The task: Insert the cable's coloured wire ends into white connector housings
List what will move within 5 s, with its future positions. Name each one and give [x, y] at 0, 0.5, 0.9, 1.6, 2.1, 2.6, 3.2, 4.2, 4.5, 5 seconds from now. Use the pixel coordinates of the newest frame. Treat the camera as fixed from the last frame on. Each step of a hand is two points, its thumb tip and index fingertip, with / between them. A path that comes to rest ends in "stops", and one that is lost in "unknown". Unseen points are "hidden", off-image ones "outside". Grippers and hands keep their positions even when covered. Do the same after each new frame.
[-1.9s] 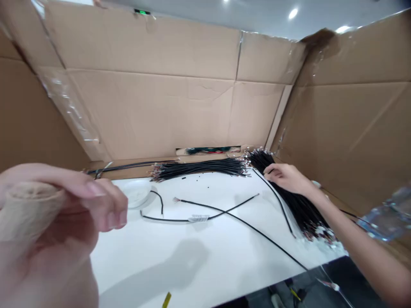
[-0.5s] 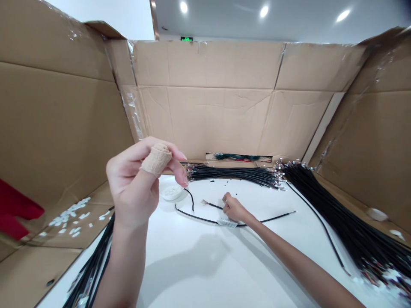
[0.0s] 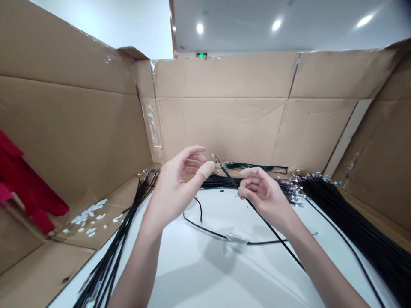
black cable with coloured wire ends: [265, 221] [262, 193] [252, 204] [272, 208] [279, 216] [289, 216] [288, 213] [283, 211] [283, 211] [285, 215]
left hand: [214, 163]/[210, 153] [236, 152]/[225, 138] [240, 156]/[233, 142] [273, 172]/[270, 171] [265, 188]/[281, 192] [270, 189]/[285, 182] [279, 180]/[274, 183] [276, 178]/[270, 181] [274, 178]/[269, 180] [279, 182]/[281, 173]
right hand: [236, 187]/[239, 180] [249, 178]/[254, 169] [245, 188]/[246, 174] [287, 162]/[283, 153] [292, 162]/[283, 158] [294, 163]/[279, 152] [289, 163]/[283, 152] [280, 165]/[278, 161] [297, 160]/[275, 152] [282, 174]/[272, 161]

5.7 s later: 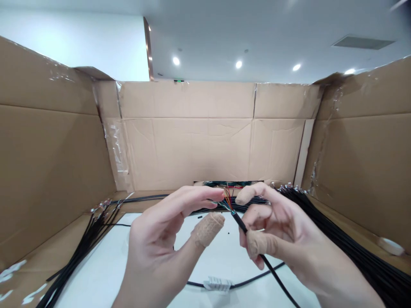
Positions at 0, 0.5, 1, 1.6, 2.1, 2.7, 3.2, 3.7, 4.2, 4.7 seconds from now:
black cable with coloured wire ends: [266, 263] [219, 238] [201, 269] [233, 251] [241, 247] [242, 239] [244, 242] [248, 254] [264, 263] [268, 268]
left hand: [217, 217]/[229, 200] [202, 211]/[198, 210] [193, 212]/[188, 219] [215, 221]/[225, 227] [225, 220]/[242, 221] [222, 207]/[227, 208] [216, 210]/[226, 207] [215, 210]/[233, 212] [213, 235]/[261, 220] unknown
right hand: [246, 243]/[242, 209] [226, 254]/[212, 225] [198, 245]/[199, 225] [228, 207]/[233, 195] [240, 199]/[248, 195] [252, 199]/[255, 192] [236, 197]/[240, 179] [236, 202]/[235, 191] [244, 200]/[248, 190] [242, 199]/[249, 192]

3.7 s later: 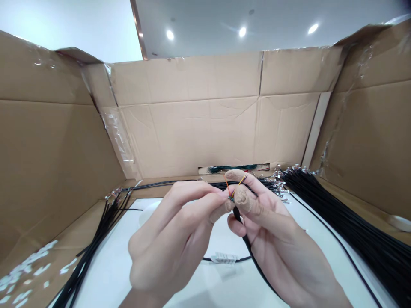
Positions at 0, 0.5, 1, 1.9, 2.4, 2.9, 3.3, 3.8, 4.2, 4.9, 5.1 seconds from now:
black cable with coloured wire ends: [249, 246] [267, 257] [271, 258] [360, 299] hidden hidden hidden hidden hidden [244, 280] [253, 263]
small white connector housing: hidden hidden hidden hidden hidden hidden hidden hidden hidden [223, 184] [237, 195]
left hand: [213, 198]/[232, 201] [212, 223]/[265, 211] unknown
right hand: [235, 191]/[235, 177] [245, 188]/[249, 176] [243, 186]/[251, 177] [352, 231]/[346, 198] unknown

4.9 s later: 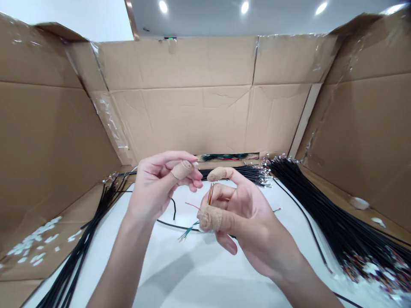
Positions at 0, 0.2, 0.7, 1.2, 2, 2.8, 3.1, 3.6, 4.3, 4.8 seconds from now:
black cable with coloured wire ends: [200, 222] [208, 212] [215, 214] [215, 203] [220, 202] [225, 208] [228, 209] [220, 202] [225, 206] [224, 205]
small white connector housing: [196, 163] [202, 170] [205, 183] [202, 180] [208, 179] [211, 182] [214, 188] [217, 191] [221, 190] [224, 193]
left hand: [197, 164]/[195, 162] [204, 172]/[203, 169] [212, 181]/[212, 167] [210, 179]/[211, 172] [213, 185]/[207, 180] [218, 184]/[219, 184] [218, 186]/[221, 183] [220, 191]/[225, 187] [220, 191]/[230, 184] [223, 193]/[233, 188]
right hand: [195, 232]/[210, 183] [202, 225]/[221, 179] [206, 212]/[233, 182] [206, 201]/[234, 179] [215, 197]/[244, 183] [232, 202]/[237, 195] [233, 202]/[252, 198] [223, 207]/[259, 210] [231, 195]/[260, 206] [226, 202]/[254, 200]

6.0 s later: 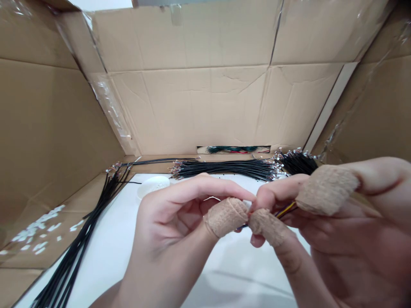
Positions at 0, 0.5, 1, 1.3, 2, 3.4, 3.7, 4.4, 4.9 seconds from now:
black cable with coloured wire ends: [277, 223] [284, 212] [281, 214] [282, 213] [283, 217] hidden [278, 217] [275, 246] [270, 244]
small white connector housing: [248, 204] [249, 204] [247, 203] [247, 204] [247, 204] [247, 204] [242, 201] [224, 183] [205, 173]
left hand: [254, 204]/[264, 207] [256, 204]/[262, 207] [253, 202]/[262, 210] [255, 200]/[263, 208] [258, 204]/[263, 208] [260, 209]/[260, 214] [248, 199]/[252, 209] [231, 184]/[233, 189] [211, 169]/[229, 163]

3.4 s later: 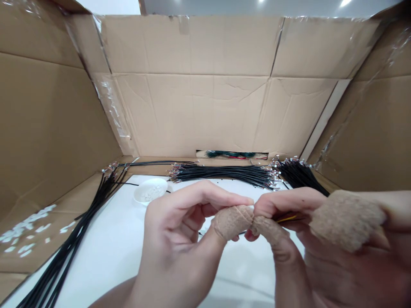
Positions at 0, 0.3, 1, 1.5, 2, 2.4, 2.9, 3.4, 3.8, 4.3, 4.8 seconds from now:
black cable with coloured wire ends: hidden [282, 221] [278, 249] [274, 248] [263, 242] [273, 244] [278, 247] [278, 245] [286, 246] [292, 259] [287, 247]
small white connector housing: [251, 208] [246, 205] [228, 187] [211, 177] hidden hidden hidden hidden hidden hidden hidden
left hand: [263, 214]/[265, 218] [252, 204]/[257, 214] [235, 188]/[237, 194] [217, 173]/[235, 168] [223, 194]/[251, 182] [211, 190]/[256, 176] [211, 188]/[254, 184] [203, 195]/[264, 175] [208, 193]/[270, 176] [206, 190]/[258, 170] [210, 195]/[265, 176]

